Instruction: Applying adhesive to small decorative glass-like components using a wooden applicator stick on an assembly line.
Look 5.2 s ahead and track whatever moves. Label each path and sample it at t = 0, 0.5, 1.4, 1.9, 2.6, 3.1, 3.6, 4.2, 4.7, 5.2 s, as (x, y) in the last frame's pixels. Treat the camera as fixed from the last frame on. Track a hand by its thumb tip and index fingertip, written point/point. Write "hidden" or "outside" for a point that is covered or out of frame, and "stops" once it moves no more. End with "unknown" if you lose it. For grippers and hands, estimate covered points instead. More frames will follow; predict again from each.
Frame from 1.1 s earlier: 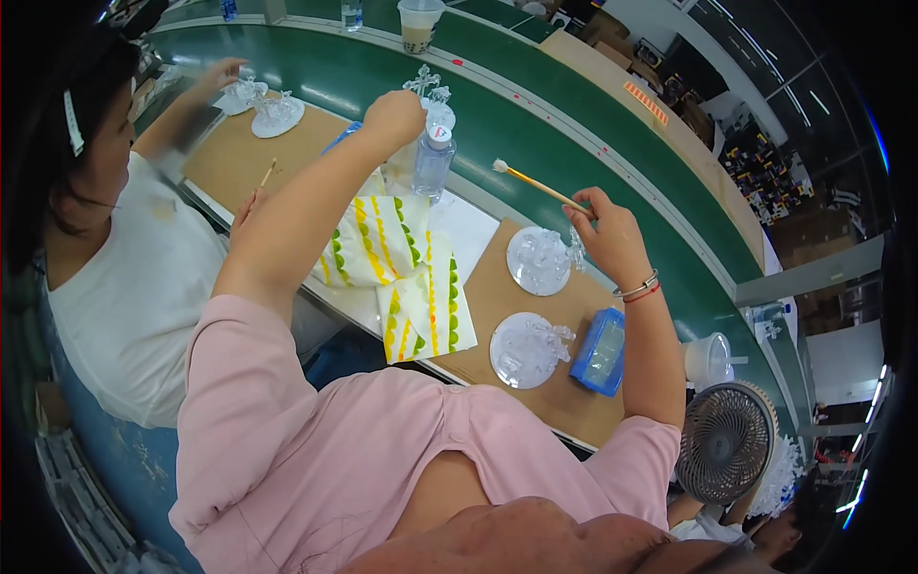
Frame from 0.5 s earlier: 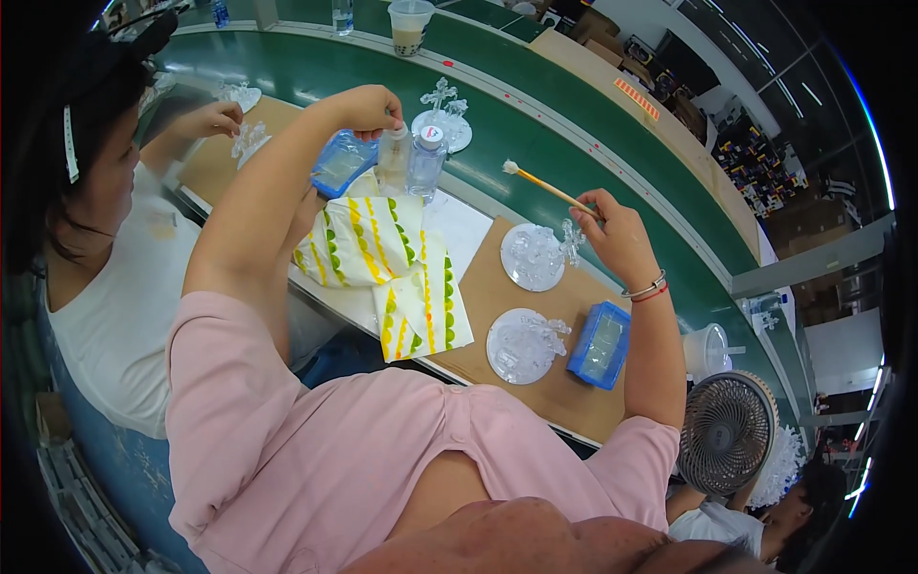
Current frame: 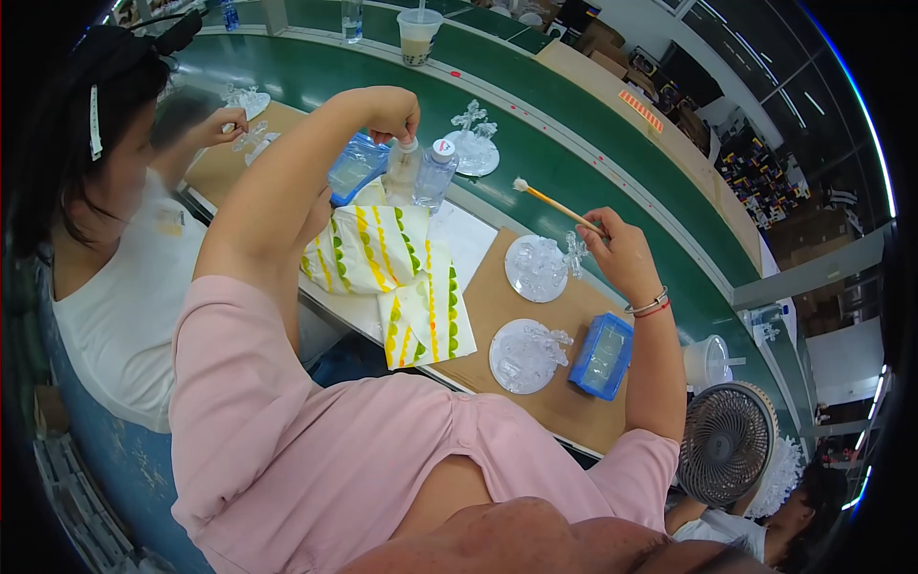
wooden stick with white cotton tip: (561, 208) (559, 194) (396, 93) (394, 95) (347, 93) (355, 85) (453, 95) (410, 107) hidden hidden
thin-tipped wooden applicator stick: hidden hidden hidden hidden hidden hidden (392, 95) (366, 63) (351, 83) (375, 110)
left hand: (403, 139)/(402, 139) (403, 134)/(396, 139) (406, 143)/(401, 137) (407, 139)/(399, 137) (379, 144)/(376, 145) (383, 131)/(387, 124) (379, 74)/(390, 64) (331, 31)/(339, 13) (336, 45)/(343, 25) (378, 87)/(382, 68)
right hand: (582, 230)/(590, 223) (576, 215)/(581, 210) (416, 141)/(408, 128) (409, 145)/(403, 130) (386, 152)/(384, 137) (396, 128)/(402, 118) (487, 83)/(495, 84) (412, 91)/(411, 77) (406, 130)/(399, 121) (439, 109)/(440, 100)

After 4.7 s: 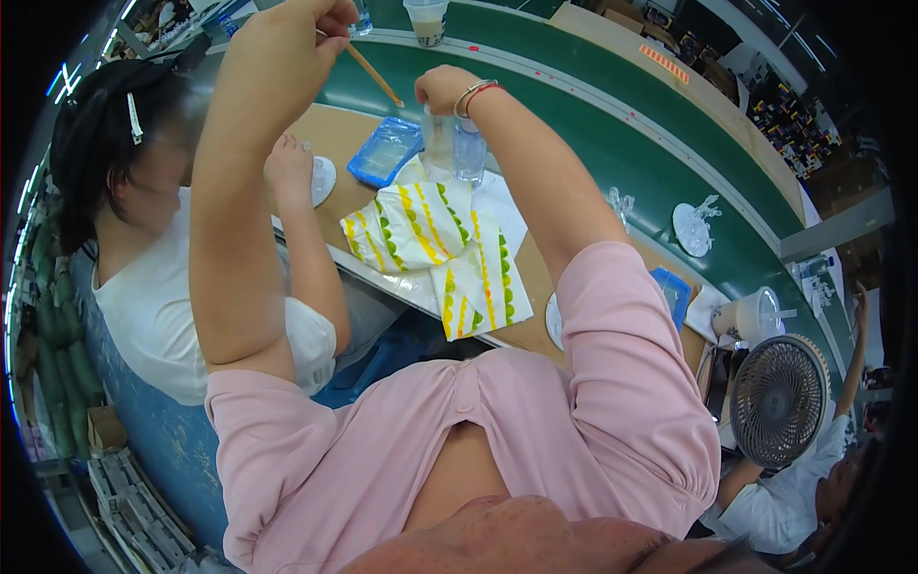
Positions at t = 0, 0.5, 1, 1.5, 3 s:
thin-tipped wooden applicator stick: (369, 69) (397, 89) (506, 280) (485, 338) (508, 352)
left hand: (346, 37)/(349, 19) (396, 67)/(396, 50) (488, 367)/(498, 352) (445, 322)/(453, 317) (462, 301)/(474, 302)
right hand: (432, 110)/(424, 102) (460, 84)/(460, 76) (495, 293)/(468, 315) (488, 363)/(485, 389) (524, 378)/(522, 393)

